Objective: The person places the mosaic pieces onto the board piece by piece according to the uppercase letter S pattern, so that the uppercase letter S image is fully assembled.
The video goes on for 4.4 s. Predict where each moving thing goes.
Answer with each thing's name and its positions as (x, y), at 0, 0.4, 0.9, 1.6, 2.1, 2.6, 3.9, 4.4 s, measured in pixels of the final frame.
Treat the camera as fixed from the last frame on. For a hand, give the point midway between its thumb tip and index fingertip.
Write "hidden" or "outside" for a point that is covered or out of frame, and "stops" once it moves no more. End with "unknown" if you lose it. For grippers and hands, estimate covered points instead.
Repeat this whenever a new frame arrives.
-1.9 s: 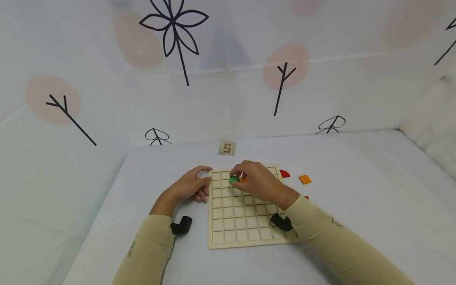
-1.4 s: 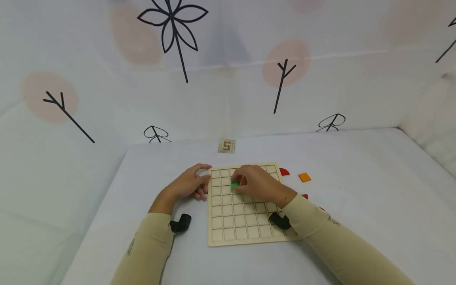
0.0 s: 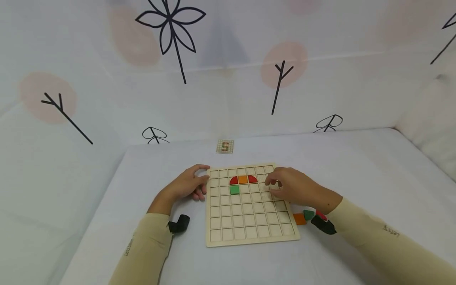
green quarter-circle tile: (309, 215) (309, 215) (309, 215) (309, 214) (308, 216) (289, 207) (235, 195) (232, 195)
right hand: (274, 192) (293, 202) (310, 216) (312, 220) (314, 220) (296, 210) (239, 197) (236, 195)

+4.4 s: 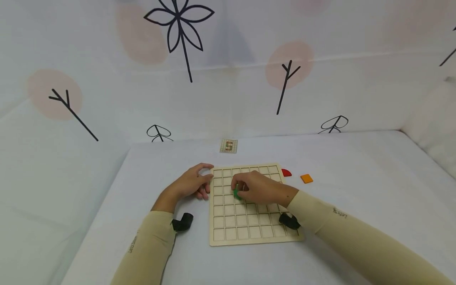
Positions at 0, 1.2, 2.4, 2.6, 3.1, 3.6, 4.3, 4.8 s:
right hand: (241, 194) (242, 198) (243, 200) (243, 200) (243, 200) (246, 198) (273, 182) (296, 178)

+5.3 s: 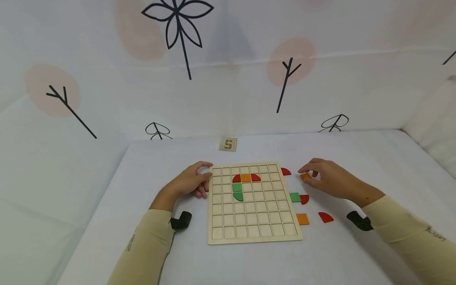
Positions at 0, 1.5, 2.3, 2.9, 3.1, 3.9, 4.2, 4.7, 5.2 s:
orange square tile: (305, 177) (305, 179) (304, 179) (296, 179) (292, 179) (272, 182) (269, 184) (258, 186) (251, 191)
right hand: (308, 179) (311, 183) (310, 183) (301, 183) (296, 183) (277, 187) (274, 187) (263, 190) (255, 196)

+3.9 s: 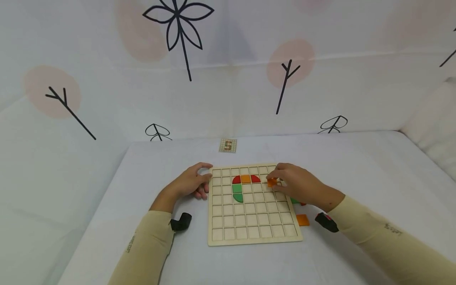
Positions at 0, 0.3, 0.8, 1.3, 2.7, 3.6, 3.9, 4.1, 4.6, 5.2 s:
orange square tile: (272, 183) (268, 185) (258, 187) (251, 192) (248, 197) stops
right hand: (277, 187) (273, 188) (262, 191) (255, 197) (253, 200) (287, 179) (291, 176) stops

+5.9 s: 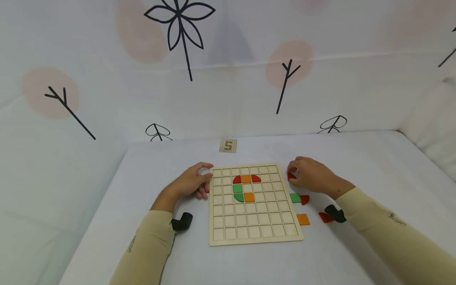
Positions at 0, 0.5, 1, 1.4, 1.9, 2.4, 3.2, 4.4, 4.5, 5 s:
red quarter-circle tile: (291, 176) (284, 178) (272, 182) (262, 187) (259, 192) (258, 194) stops
right hand: (296, 179) (289, 181) (276, 186) (267, 191) (262, 196) (263, 199) (264, 199) (298, 197) stops

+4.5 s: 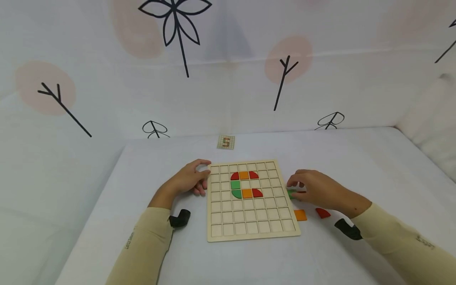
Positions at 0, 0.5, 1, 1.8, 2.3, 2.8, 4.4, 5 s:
green square tile: (291, 194) (292, 192) (292, 193) (288, 191) (273, 192) (261, 196) (259, 203) (260, 203)
right hand: (296, 195) (295, 197) (295, 197) (293, 195) (277, 196) (265, 200) (267, 203) (294, 196)

